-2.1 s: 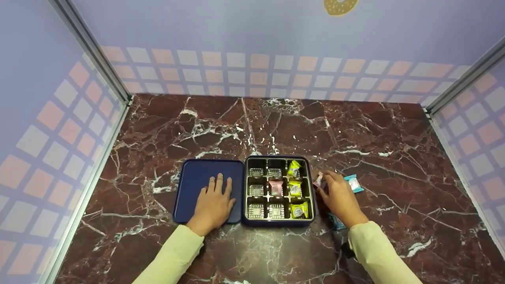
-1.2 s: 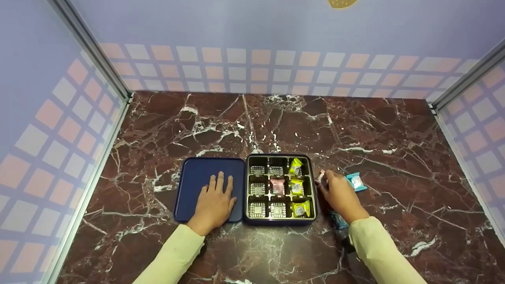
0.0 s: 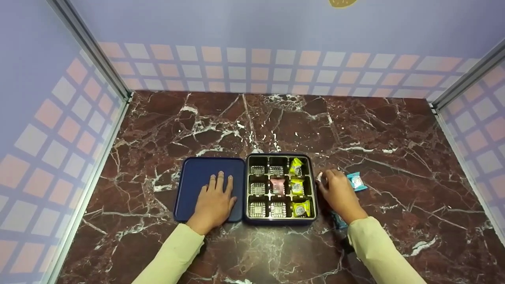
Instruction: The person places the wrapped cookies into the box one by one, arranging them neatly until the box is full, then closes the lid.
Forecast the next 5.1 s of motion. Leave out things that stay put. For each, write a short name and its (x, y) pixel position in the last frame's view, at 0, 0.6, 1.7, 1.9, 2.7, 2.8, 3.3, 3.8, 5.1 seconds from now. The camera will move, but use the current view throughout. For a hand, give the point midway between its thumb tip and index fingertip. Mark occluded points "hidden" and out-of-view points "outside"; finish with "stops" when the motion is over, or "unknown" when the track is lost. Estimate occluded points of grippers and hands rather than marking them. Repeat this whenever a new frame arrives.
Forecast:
pink wrapped cookie: (321, 178) (322, 178) (322, 173) (323, 172) (326, 166) (324, 166) (319, 166) (315, 166) (306, 167)
right hand: (319, 178) (319, 177) (319, 173) (320, 173) (322, 166) (321, 167) (316, 168) (313, 168) (302, 164)

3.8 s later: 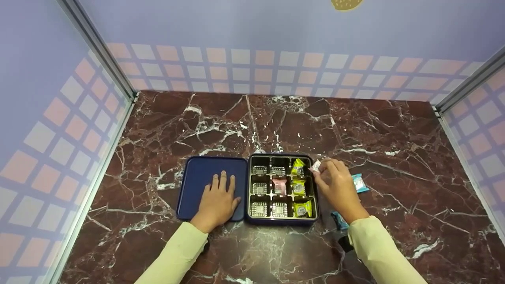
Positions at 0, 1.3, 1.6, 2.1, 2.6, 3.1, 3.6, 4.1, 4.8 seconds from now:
pink wrapped cookie: (316, 167) (308, 168) (306, 167) (301, 167) (294, 166) (288, 166) (285, 166) (282, 166) (279, 169)
right hand: (314, 169) (304, 165) (302, 165) (297, 165) (290, 164) (285, 164) (281, 163) (278, 163) (277, 164)

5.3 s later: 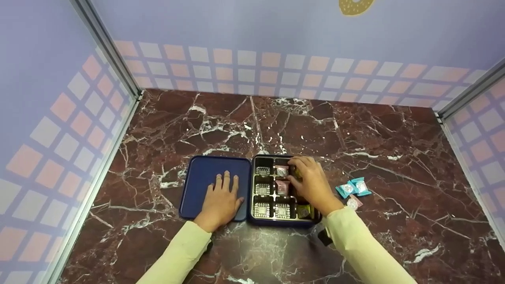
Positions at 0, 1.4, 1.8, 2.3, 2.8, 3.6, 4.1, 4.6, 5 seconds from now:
right hand: (286, 166) (331, 181) (342, 188) (346, 198) (348, 202) (348, 204) (349, 200) (346, 198) (343, 196)

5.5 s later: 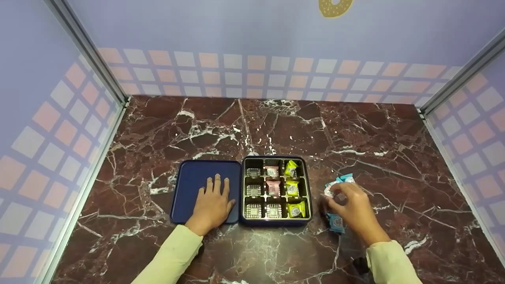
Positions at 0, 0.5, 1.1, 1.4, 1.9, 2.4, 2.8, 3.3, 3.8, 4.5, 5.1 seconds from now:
pink wrapped cookie: (330, 191) (325, 192) (316, 190) (311, 191) (301, 192) (292, 194) (286, 198) (283, 200) (281, 202) (277, 204) (274, 209)
right hand: (327, 192) (326, 195) (315, 193) (308, 192) (298, 193) (289, 197) (282, 200) (279, 202) (276, 203) stops

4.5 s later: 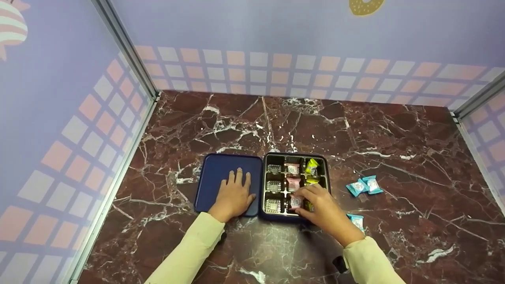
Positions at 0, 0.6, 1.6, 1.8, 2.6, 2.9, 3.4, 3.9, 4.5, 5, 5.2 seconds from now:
blue wrapped cookie: (356, 222) (356, 222) (356, 222) (356, 222) (356, 222) (356, 222) (356, 222) (357, 224) (356, 220) (351, 215) (349, 211)
right hand: (290, 200) (292, 200) (313, 192) (317, 193) (338, 206) (342, 211) (344, 220) (350, 217) (349, 214) (346, 209) (344, 206)

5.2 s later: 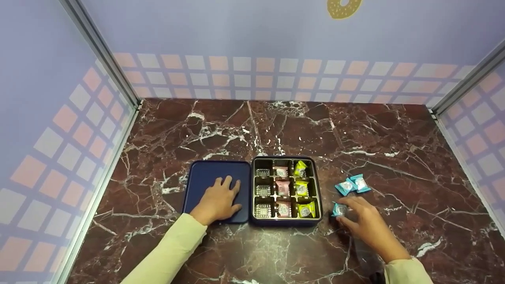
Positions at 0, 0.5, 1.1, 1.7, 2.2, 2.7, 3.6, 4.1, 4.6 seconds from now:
blue wrapped cookie: (339, 210) (336, 206) (329, 201) (319, 198) (313, 196) (306, 194) (295, 193) (289, 193) (281, 193)
right hand: (334, 206) (331, 202) (324, 197) (313, 195) (308, 193) (301, 191) (290, 190) (283, 190) (277, 188)

